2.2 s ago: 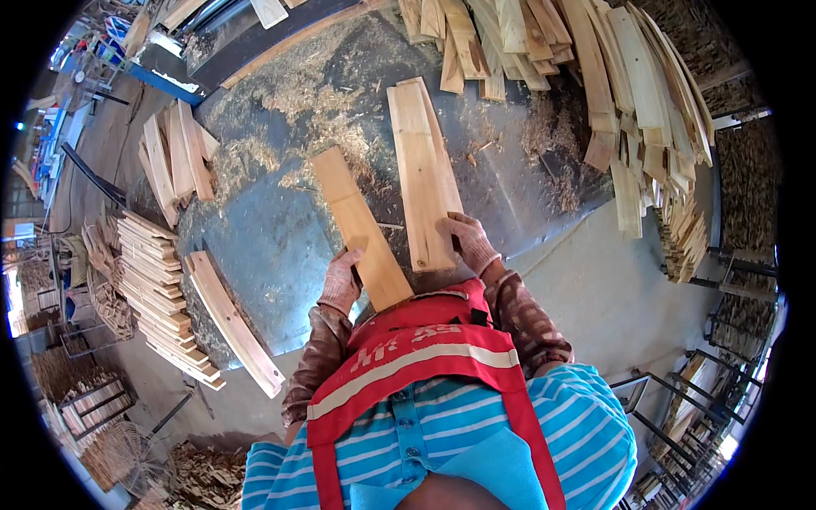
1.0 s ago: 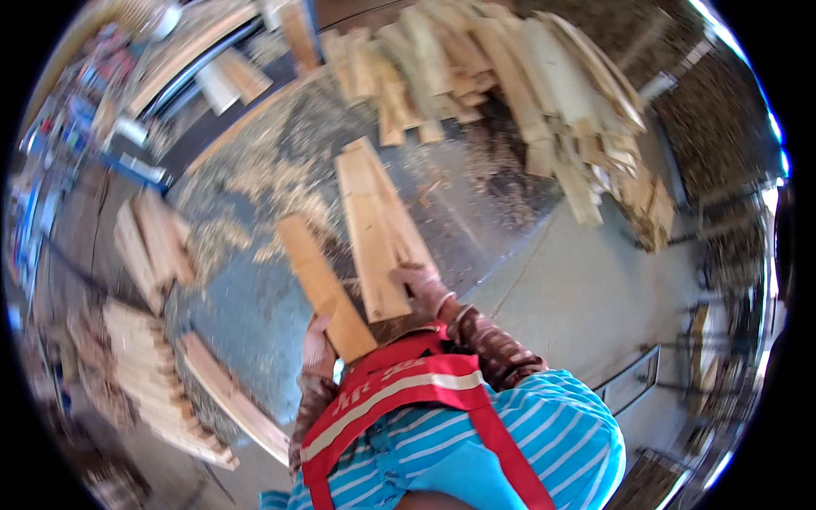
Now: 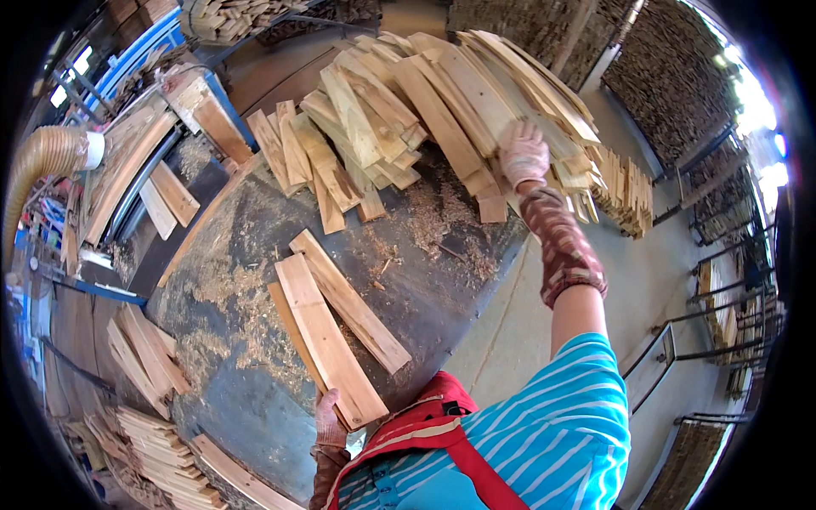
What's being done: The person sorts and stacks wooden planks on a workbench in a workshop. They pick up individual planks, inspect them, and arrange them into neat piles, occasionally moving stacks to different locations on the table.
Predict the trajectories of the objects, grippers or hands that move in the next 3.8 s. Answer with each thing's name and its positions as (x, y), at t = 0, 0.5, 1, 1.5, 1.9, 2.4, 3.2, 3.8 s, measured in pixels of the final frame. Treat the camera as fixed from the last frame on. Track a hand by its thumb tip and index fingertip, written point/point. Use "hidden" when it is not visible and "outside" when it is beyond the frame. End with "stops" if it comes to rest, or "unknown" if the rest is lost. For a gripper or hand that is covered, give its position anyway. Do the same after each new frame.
orange-brown wooden plank: (301, 347) (281, 350) (243, 426) (252, 439) (258, 440) (252, 441) (259, 440) (262, 457)
pale pinkish wooden plank: (328, 342) (318, 336) (265, 407) (272, 414) (283, 414) (279, 416) (281, 416) (273, 422)
bunch of pale yellowish planks: (485, 102) (482, 104) (440, 135) (260, 409) (278, 414) (273, 415) (279, 413) (281, 404)
left hand: (334, 392)/(329, 373) (337, 385)/(324, 367) (307, 437)/(284, 434) (305, 443)/(292, 438) (311, 437)/(303, 432) (306, 437)/(298, 428) (306, 433)/(301, 426) (288, 462)/(286, 460)
right hand: (504, 150)/(516, 128) (492, 127)/(497, 124) (492, 169)/(495, 161) (318, 411)/(315, 412) (310, 417)/(317, 412) (307, 430)/(304, 416) (303, 431)/(307, 415) (314, 421)/(322, 418)

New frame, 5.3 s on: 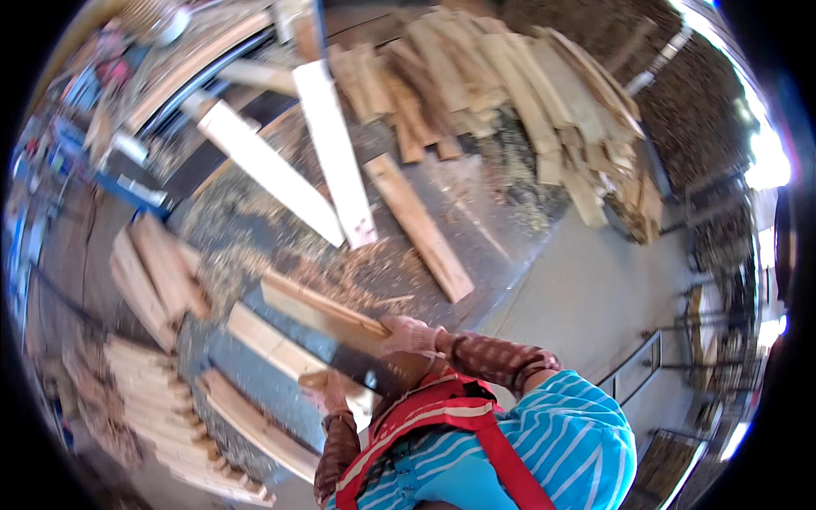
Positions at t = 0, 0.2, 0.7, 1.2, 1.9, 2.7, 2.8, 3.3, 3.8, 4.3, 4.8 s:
bunch of pale yellowish planks: (344, 325) (413, 297) (575, 56) (553, 74) hidden hidden hidden hidden hidden hidden hidden
white plank with a small knot: (270, 172) (270, 172) (275, 203) (271, 204) (204, 282) hidden hidden hidden hidden hidden hidden
long whitish wooden plank: (335, 153) (335, 153) (361, 155) (376, 138) (277, 179) (277, 179) (277, 179) (277, 179) (277, 179) (285, 201) (347, 220)
smooth light tan plank: (259, 76) (259, 76) (259, 76) (259, 76) (284, 97) (375, 201) stops
plank with a large dark knot: hidden (225, 120) (225, 120) (225, 120) (225, 120) (240, 174) (255, 190) (272, 211) (280, 235) (311, 250) (352, 250)
pale straight-grained plank: hidden hidden hidden hidden (221, 75) (221, 75) (221, 75) (215, 96) (267, 156) (316, 224) (352, 235)
left hand: (334, 372)/(298, 383) (336, 372)/(298, 379) (381, 253)/(333, 260) (391, 255)/(357, 245) (300, 347)/(263, 363) (273, 196)/(265, 199) (274, 202)/(270, 205) (294, 210)/(289, 224) (299, 250)/(301, 259) (342, 268)/(331, 278) (360, 273)/(355, 275)
right hand: (383, 348)/(381, 331) (462, 331)/(453, 315) (582, 83)/(582, 71) (518, 87)/(519, 79) (341, 128)/(339, 131) (414, 215)/(416, 205) (373, 182)/(374, 168) (255, 166)/(257, 133) (366, 215)/(343, 177) (388, 291)/(373, 250) (379, 309)/(371, 289)

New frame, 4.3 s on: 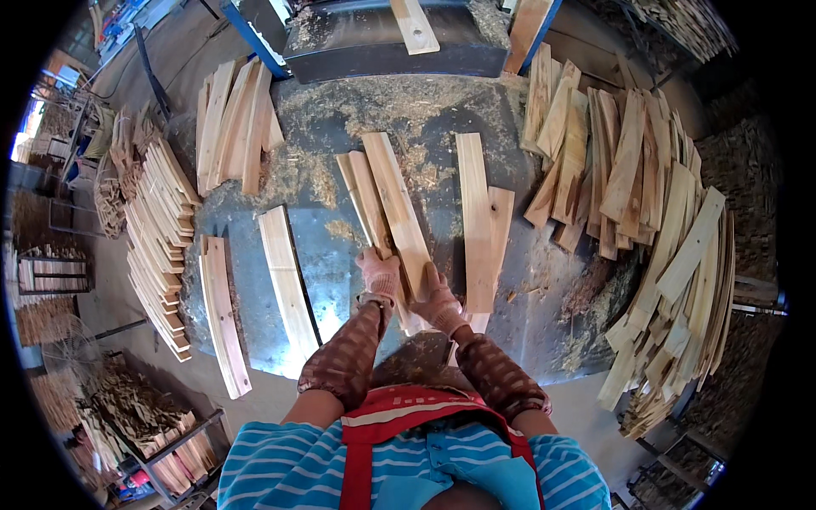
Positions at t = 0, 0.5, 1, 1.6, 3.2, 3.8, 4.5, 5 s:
long whitish wooden plank: (363, 223) (400, 295) (374, 284) (368, 252) hidden (400, 273) (404, 278) (397, 268)
plank with a large dark knot: (377, 227) (410, 258) (384, 264) (385, 244) (379, 284) (416, 266) (410, 261) (318, 273)
pale straight-grained plank: (399, 214) (419, 257) (392, 253) (387, 244) (423, 298) hidden hidden hidden
pale plank with a knot near its end: (413, 25) (413, 25) (413, 25) (413, 25) (409, 284) (547, 296) (541, 306) (541, 306)
left hand: (394, 255)/(379, 252) (404, 275)/(399, 268) (368, 270)/(377, 271) (397, 286)/(377, 276) (378, 286)/(384, 282) (419, 268)/(413, 270) (414, 278)/(415, 280) (329, 305)/(325, 311)
right hand: (412, 306)/(432, 263) (390, 315)/(401, 291) (382, 339)/(395, 309) (431, 198)/(460, 167) (423, 353)/(446, 313) (517, 362)/(541, 340) (457, 294)/(480, 264) (406, 325)/(427, 286)

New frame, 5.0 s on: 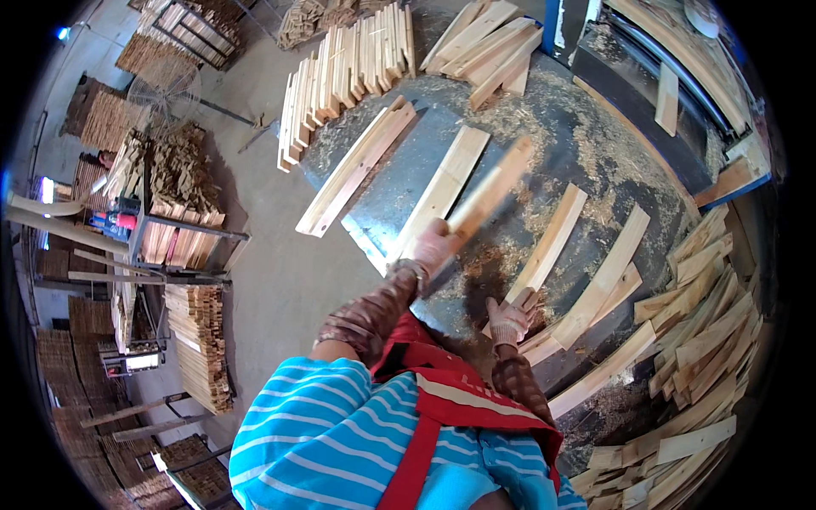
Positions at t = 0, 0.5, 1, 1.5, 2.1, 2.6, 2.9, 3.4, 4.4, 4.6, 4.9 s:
long whitish wooden plank: (542, 252) (548, 258) (541, 249) (541, 249) (541, 249) (541, 249) (541, 249) (535, 240) (364, 159) (365, 161) (362, 172)
smooth light tan plank: (606, 277) (606, 277) (606, 277) (606, 277) (606, 277) (606, 277) (606, 277) (606, 277) (544, 254) (512, 235) (519, 234)
plank with a large dark knot: (478, 204) (380, 178) (341, 145) (353, 155) (340, 158) stops
pinkish plank with several dark knots: (365, 168) (365, 168) (365, 168) (374, 175) (470, 222) (498, 215) (488, 233) (513, 241) (523, 217) (523, 217) (518, 208)
left hand: (462, 235)/(450, 237) (371, 205)/(362, 205) (325, 176)/(317, 179) (345, 198)/(328, 178) (375, 192)/(366, 173) (444, 266)/(442, 248) (459, 279)/(467, 279) (470, 268)/(473, 260) (331, 201)/(327, 173) (342, 201)/(338, 170) (423, 227)/(428, 197)
right hand: (492, 303)/(532, 289) (514, 310)/(546, 297) (367, 192)/(389, 192) (374, 184)/(377, 193) (496, 216)/(501, 214) (458, 258)/(494, 245) (467, 264)/(495, 252) (482, 287)/(509, 275) (484, 310)/(516, 313) (452, 300)/(493, 296) (468, 302)/(504, 297)

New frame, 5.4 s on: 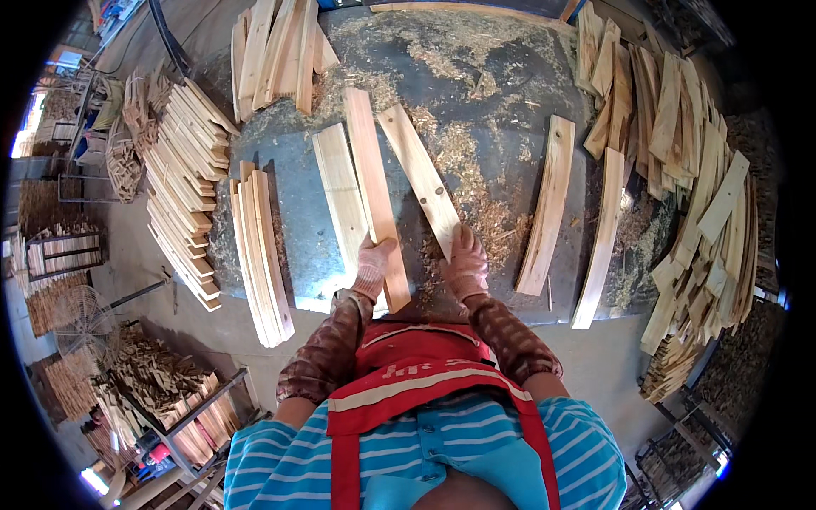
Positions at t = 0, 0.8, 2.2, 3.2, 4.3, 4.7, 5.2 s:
brown-streaked wooden plank: (548, 207) (545, 195) (601, 62) (601, 62) (601, 62) (601, 62) hidden
smooth light tan plank: (376, 200) (408, 213) (414, 210) (424, 204) hidden hidden hidden
pale plank with a knot near its end: (602, 238) (602, 238) (602, 238) (634, 200) (576, 160) (594, 161) (511, 156)
pinkish plank with several dark knots: (425, 185) (410, 215) (410, 209) (411, 202) (401, 213) stops
left hand: (397, 239)/(395, 230) (409, 240)/(393, 229) (411, 234)/(400, 231) (430, 219)/(394, 199) outside outside (394, 163)/(366, 152)
right hand: (438, 261)/(457, 224) (514, 258)/(545, 241) (590, 149)/(610, 134) (635, 236)/(604, 208) (557, 231)/(588, 216) (572, 233)/(600, 222) (514, 242)/(536, 213)

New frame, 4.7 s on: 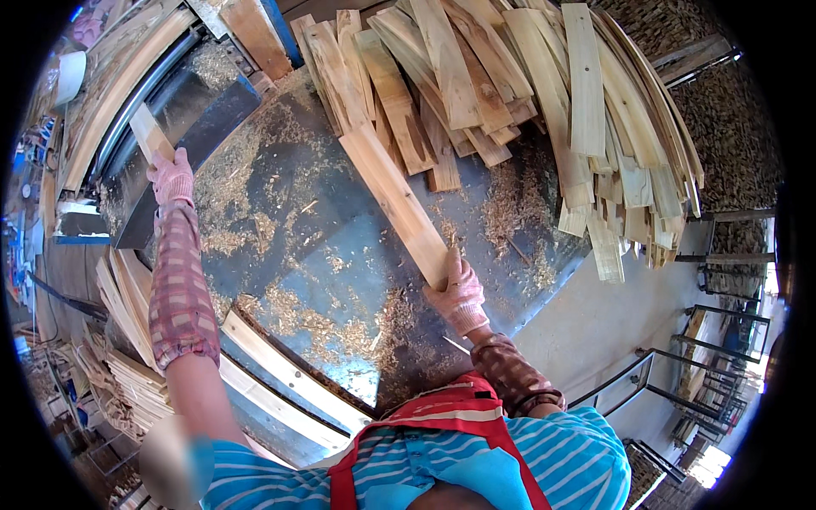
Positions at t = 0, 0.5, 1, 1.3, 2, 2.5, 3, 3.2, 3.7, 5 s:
orange-brown wooden plank: (281, 408) (281, 408) (281, 408) (281, 408) (258, 414) (265, 413) (256, 415) (253, 418) (285, 433) (344, 456)
smooth light tan plank: hidden hidden (301, 365) (285, 341) (288, 342) (289, 343) (289, 340) (288, 338) (284, 338) (308, 369)
pale plank with a knot near its end: (396, 207) (331, 269) (323, 343) (295, 318) (299, 317) (299, 316) (302, 310) (301, 308) (294, 303) (313, 325)
pinkish plank with several dark knots: (296, 374) (296, 374) (302, 370) (284, 348) (285, 350) (287, 350) (286, 348) (285, 347) (282, 346) (307, 381)
left hand: (180, 149)/(155, 154) (258, 351)/(240, 350) (318, 379)/(318, 370) (323, 379)/(323, 367) (312, 408)/(295, 412) (323, 409)/(298, 416) (322, 410)/(299, 415) (319, 410)/(296, 416) (335, 418)/(332, 413) (348, 427)/(348, 421)
right hand: (431, 289)/(451, 252) (384, 342)/(387, 296) (350, 392)/(342, 356) (347, 370)/(350, 350) (348, 368)/(350, 353) (346, 372)/(351, 355) (347, 370)/(354, 355) (348, 368)/(354, 353) (346, 368)/(350, 344) (338, 385)/(331, 360)

